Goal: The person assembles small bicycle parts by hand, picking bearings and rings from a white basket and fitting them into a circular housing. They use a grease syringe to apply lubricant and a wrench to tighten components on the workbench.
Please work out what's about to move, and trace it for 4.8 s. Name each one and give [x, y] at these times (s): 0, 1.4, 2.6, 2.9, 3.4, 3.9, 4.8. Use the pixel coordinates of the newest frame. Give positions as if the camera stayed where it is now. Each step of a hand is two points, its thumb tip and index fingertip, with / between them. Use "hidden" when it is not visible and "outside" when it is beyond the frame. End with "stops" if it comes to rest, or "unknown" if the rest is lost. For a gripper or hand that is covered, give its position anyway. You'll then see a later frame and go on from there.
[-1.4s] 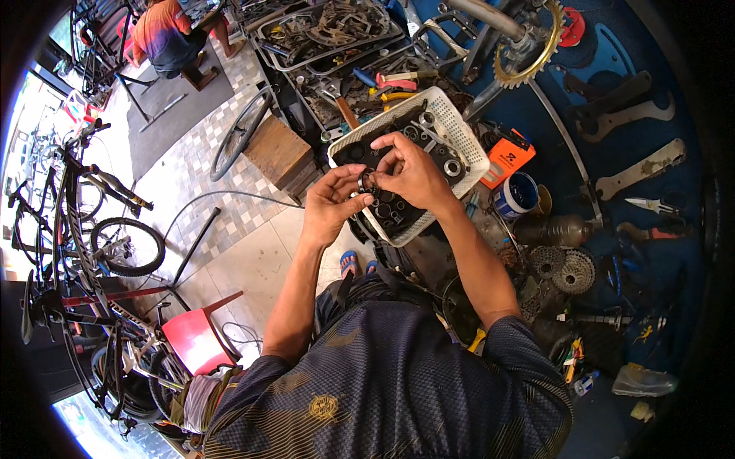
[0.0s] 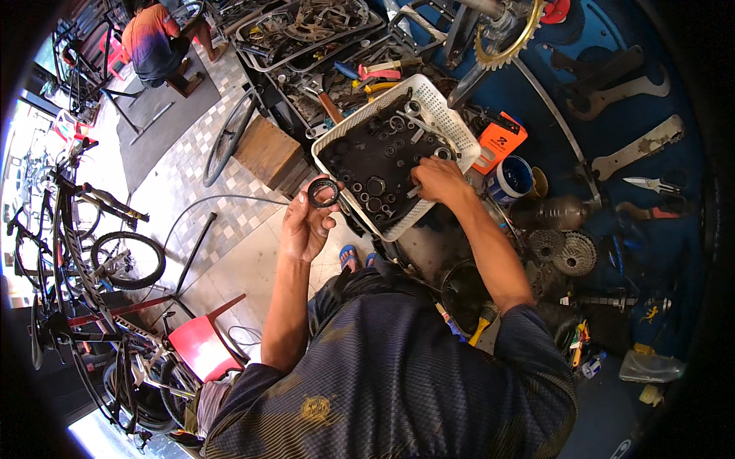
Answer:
black circular bearing housing: [324, 193] [334, 195] [323, 201] [322, 201] [325, 198] [326, 195] [370, 195]
blue grease syringe: hidden hidden hidden [464, 203] [464, 203] [464, 203] [508, 190]
left hand: [298, 192]/[322, 176] [316, 199]/[334, 178] [312, 205]/[319, 187] [311, 205]/[318, 189] [308, 200]/[319, 191] [308, 199]/[319, 195] [342, 198]/[367, 164]
right hand: [428, 189]/[421, 183] [396, 182]/[402, 172] [399, 170]/[400, 161] [375, 199]/[377, 192] [419, 147]/[420, 137] [453, 160]/[453, 150] [572, 192]/[530, 176]

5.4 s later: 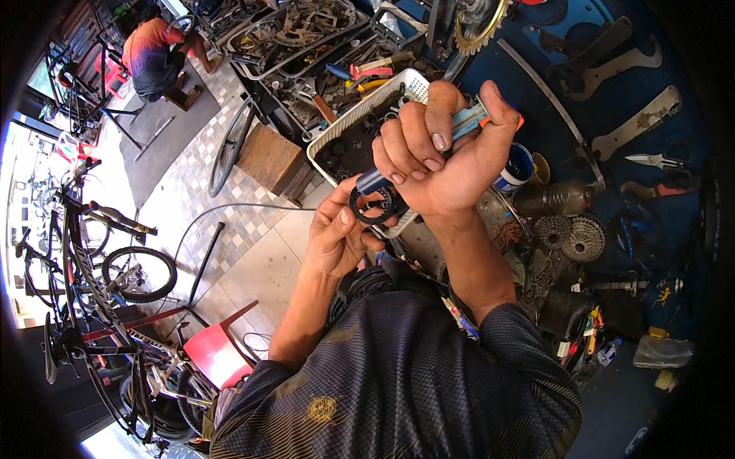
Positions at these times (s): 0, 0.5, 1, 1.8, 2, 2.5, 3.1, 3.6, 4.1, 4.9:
blue grease syringe: [423, 148] [414, 151] [415, 164] [441, 162] [438, 161] [429, 162] [440, 155] [436, 150] [433, 145] [420, 144]
left hand: [341, 207]/[363, 173] [343, 205]/[365, 174] [339, 206]/[364, 173] [350, 208]/[366, 170] [355, 209]/[367, 168] [356, 209]/[363, 167] [360, 210]/[368, 169] [355, 204]/[373, 171] [346, 203]/[372, 174] [347, 200]/[373, 175]
right hand: [498, 83]/[451, 144] [480, 85]/[434, 145] [478, 92]/[439, 155] [504, 89]/[473, 150] [502, 89]/[470, 151] [491, 87]/[457, 150] [501, 83]/[467, 143] unknown

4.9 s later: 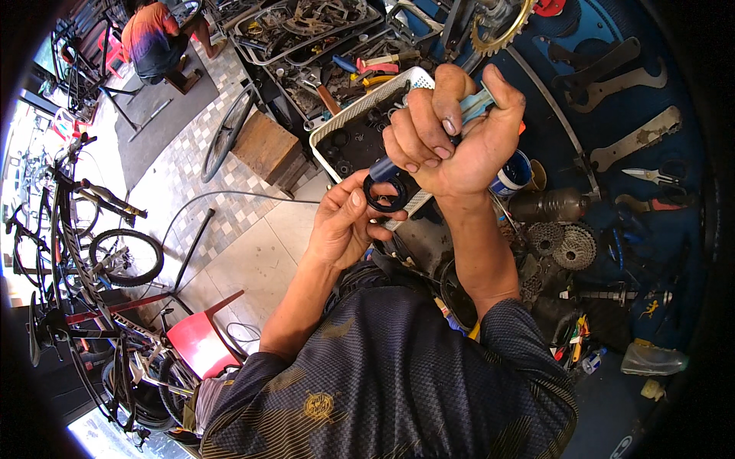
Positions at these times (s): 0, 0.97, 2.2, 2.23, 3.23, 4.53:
black circular bearing housing: [386, 192] [333, 182] [337, 185] [340, 186] [346, 180] [411, 226]
blue grease syringe: [431, 138] hidden [468, 194] stops
thin silver inner ring: hidden hidden [379, 168] [377, 173] [347, 181] [411, 226]
left hand: [350, 189]/[377, 166] [320, 187]/[326, 168] [325, 190]/[327, 170] [328, 189]/[330, 169] [337, 183]/[339, 163] [401, 226]/[402, 231]
right hand: [497, 64]/[460, 125] [464, 175]/[473, 165] [391, 172]/[392, 166] [388, 171]/[388, 165] [356, 177]/[360, 166] [418, 234]/[417, 230]

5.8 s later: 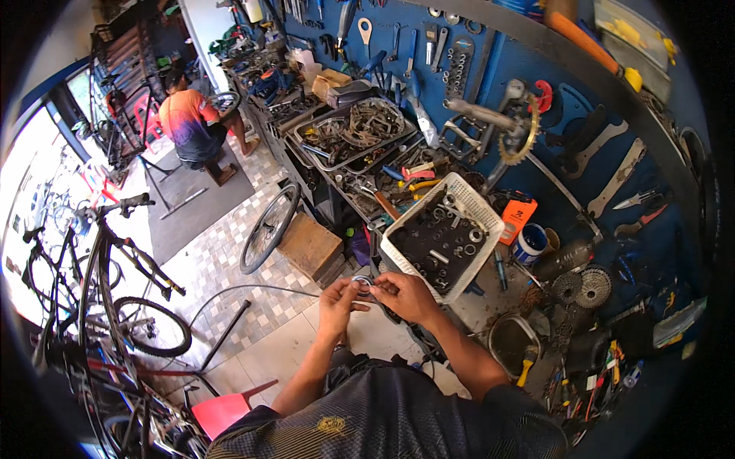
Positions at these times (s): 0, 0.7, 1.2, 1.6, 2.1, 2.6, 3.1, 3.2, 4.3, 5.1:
black circular bearing housing: [362, 285] [285, 236] [296, 238] [218, 245] [202, 227] [190, 212] [191, 215] [192, 216] [289, 298] [453, 323]
thin silver inner ring: [363, 285] [285, 236] [296, 239] [218, 245] [202, 227] hidden hidden hidden [289, 298] [453, 323]
long dark wrench with round head: hidden hidden hidden hidden [223, 26] [268, 6] [259, 9] [255, 7] [279, 322] [463, 430]
left hand: [353, 284]/[360, 282] [278, 233]/[286, 235] [287, 235]/[294, 236] [213, 242]/[220, 243] [197, 224]/[202, 227] [185, 209]/[190, 212] [186, 212]/[192, 216] [187, 213]/[193, 216] [284, 294]/[296, 289] [453, 320]/[452, 318]
right hand: [372, 291]/[377, 285] [321, 223]/[327, 219] [316, 228]/[319, 225] [255, 213]/[258, 210] [232, 90]/[234, 80] [271, 19]/[288, 6] outside/[269, 0] outside [295, 320]/[310, 326] [450, 419]/[452, 421]

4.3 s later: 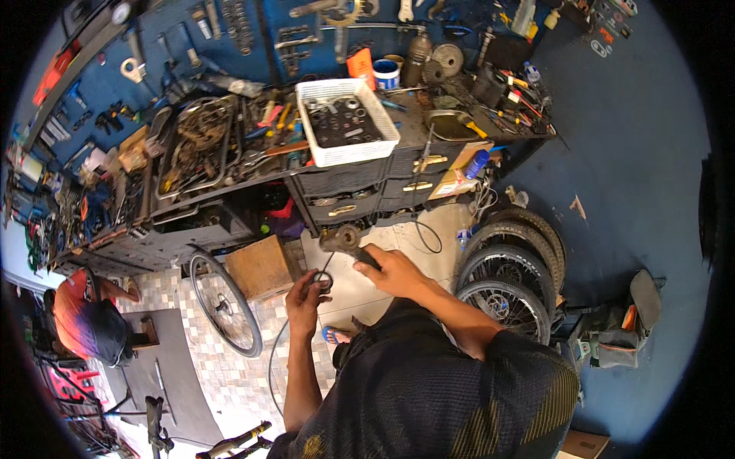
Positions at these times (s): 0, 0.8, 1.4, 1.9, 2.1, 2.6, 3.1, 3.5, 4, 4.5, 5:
black circular bearing housing: [323, 281] [408, 159] [401, 158] stops
thin silver inner ring: [323, 281] [408, 159] [406, 157] [404, 155] [403, 155] [403, 155] [404, 153] [403, 153] [402, 152] hidden hidden
long dark wrench with round head: [370, 258] [504, 176] [436, 138] [429, 141] [433, 133] [432, 134] [432, 138] [431, 145] [432, 136] [431, 138] [426, 144]
left hand: [318, 283]/[316, 271] [407, 156]/[403, 158] [397, 158]/[398, 161] stops
right hand: [357, 267]/[366, 260] [490, 187]/[492, 190] [431, 156]/[430, 147] [427, 156]/[427, 147] [431, 148]/[430, 138] [430, 147]/[429, 136] [430, 151]/[429, 142] [427, 157]/[426, 149] [428, 149]/[426, 140] [428, 150]/[427, 143] [425, 154]/[423, 146]

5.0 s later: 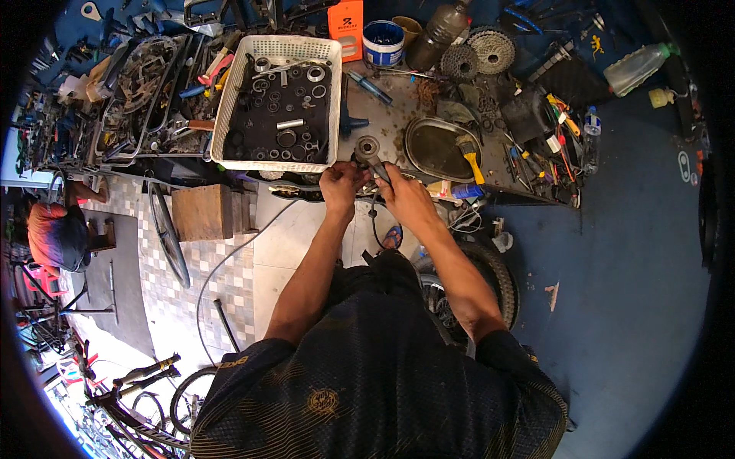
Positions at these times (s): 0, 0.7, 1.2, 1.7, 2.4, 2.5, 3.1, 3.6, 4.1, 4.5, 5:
black circular bearing housing: [359, 161] [359, 164] [356, 165] [368, 168] [426, 155] [411, 145] [299, 101] [277, 113] [299, 112] [305, 123] [304, 129]
thin silver inner ring: hidden hidden [356, 165] [368, 168] [426, 155] [411, 145] [299, 101] [299, 107] [299, 112] [305, 123] hidden
long dark wrench with round head: [382, 174] [384, 176] [414, 170] [527, 195] [522, 180] stops
left hand: [353, 164]/[353, 164] [352, 168]/[350, 168] [346, 170]/[343, 171] [357, 176]/[354, 178] [403, 162]/[404, 163] [387, 154]/[386, 155] [295, 116]/[294, 102] [270, 116]/[273, 111] [295, 118]/[293, 106] [302, 134]/[300, 125] [298, 132]/[300, 128]
right hand: [381, 181]/[388, 165] [383, 185]/[389, 171] [411, 178]/[420, 160] [510, 174]/[516, 157] [436, 186]/[419, 126] [422, 171]/[396, 119] [314, 101]/[288, 97] [285, 129]/[266, 105] [299, 111]/[288, 124] [312, 123]/[298, 127] [304, 138]/[302, 120]

